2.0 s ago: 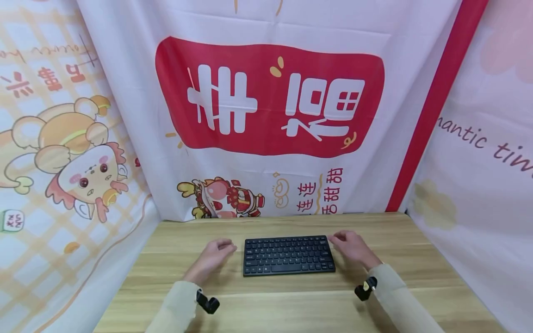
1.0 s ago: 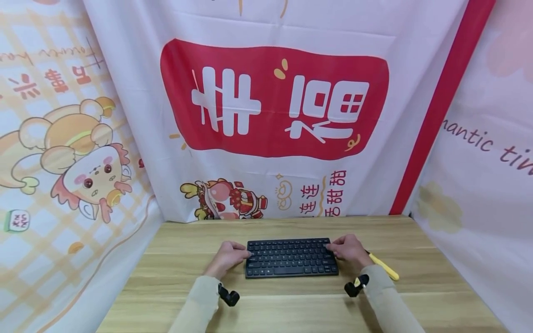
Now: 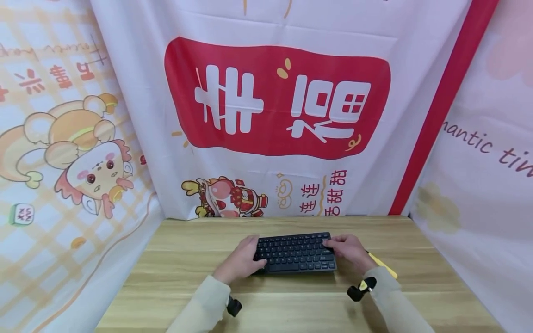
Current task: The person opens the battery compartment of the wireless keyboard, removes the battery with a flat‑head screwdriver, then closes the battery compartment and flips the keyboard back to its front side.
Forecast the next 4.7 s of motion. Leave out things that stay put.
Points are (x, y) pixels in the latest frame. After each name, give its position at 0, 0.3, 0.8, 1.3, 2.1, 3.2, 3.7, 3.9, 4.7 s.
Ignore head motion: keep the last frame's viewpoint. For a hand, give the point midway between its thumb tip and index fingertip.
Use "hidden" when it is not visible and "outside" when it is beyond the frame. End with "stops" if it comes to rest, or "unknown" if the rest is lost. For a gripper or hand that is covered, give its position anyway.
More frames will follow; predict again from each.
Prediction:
black wireless keyboard: (293, 253) (289, 252) (285, 254) (281, 248) (251, 209) (276, 234) (282, 251) (282, 253) (281, 256)
small black battery cover: hidden hidden hidden hidden hidden (309, 218) (311, 235) (310, 237) (308, 240)
left hand: (258, 246) (285, 251) (308, 255) (298, 242) (237, 191) (231, 224) (239, 246) (240, 248) (239, 253)
right hand: (321, 242) (320, 239) (321, 238) (318, 227) (294, 232) (308, 230) (313, 247) stops

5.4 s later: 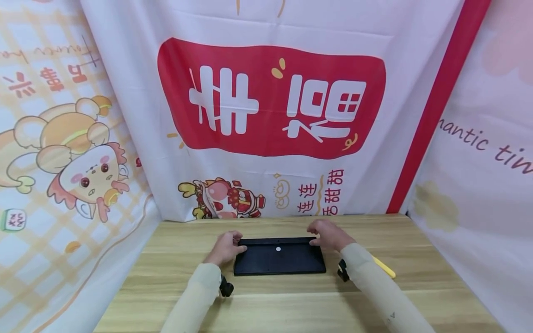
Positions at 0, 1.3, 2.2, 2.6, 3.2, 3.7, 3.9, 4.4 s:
small black battery cover: (306, 240) (306, 240) (303, 240) (307, 239) (308, 228) (308, 232) stops
right hand: (304, 238) (301, 241) (301, 240) (302, 239) (307, 228) (307, 232) (308, 233) (322, 225)

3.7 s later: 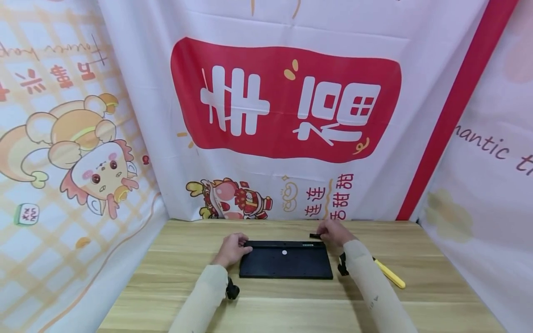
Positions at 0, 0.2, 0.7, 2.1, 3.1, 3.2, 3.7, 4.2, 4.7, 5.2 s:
yellow-handled screwdriver: (384, 268) (384, 268) hidden (381, 266) (358, 243) (353, 241) (338, 239) (331, 237) (322, 237) (329, 236)
right hand: (315, 236) (315, 237) (330, 230) (374, 270) (351, 246) (345, 244) (329, 241) (326, 240) (317, 236) (326, 237)

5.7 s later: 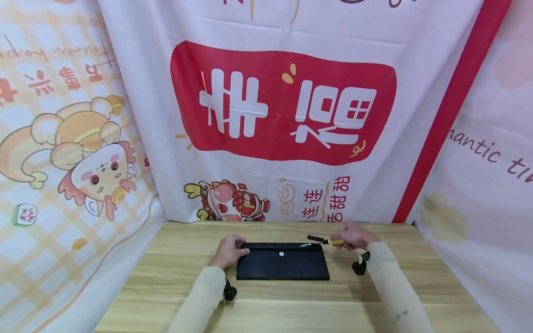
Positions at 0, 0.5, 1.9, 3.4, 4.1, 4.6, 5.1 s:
yellow-handled screwdriver: (338, 242) (344, 242) (371, 269) (377, 273) stops
green battery: (305, 245) (305, 245) (305, 245) (306, 245) (304, 229) stops
right hand: (328, 242) (334, 243) (362, 270) (305, 245) (303, 228) (304, 231) (306, 231)

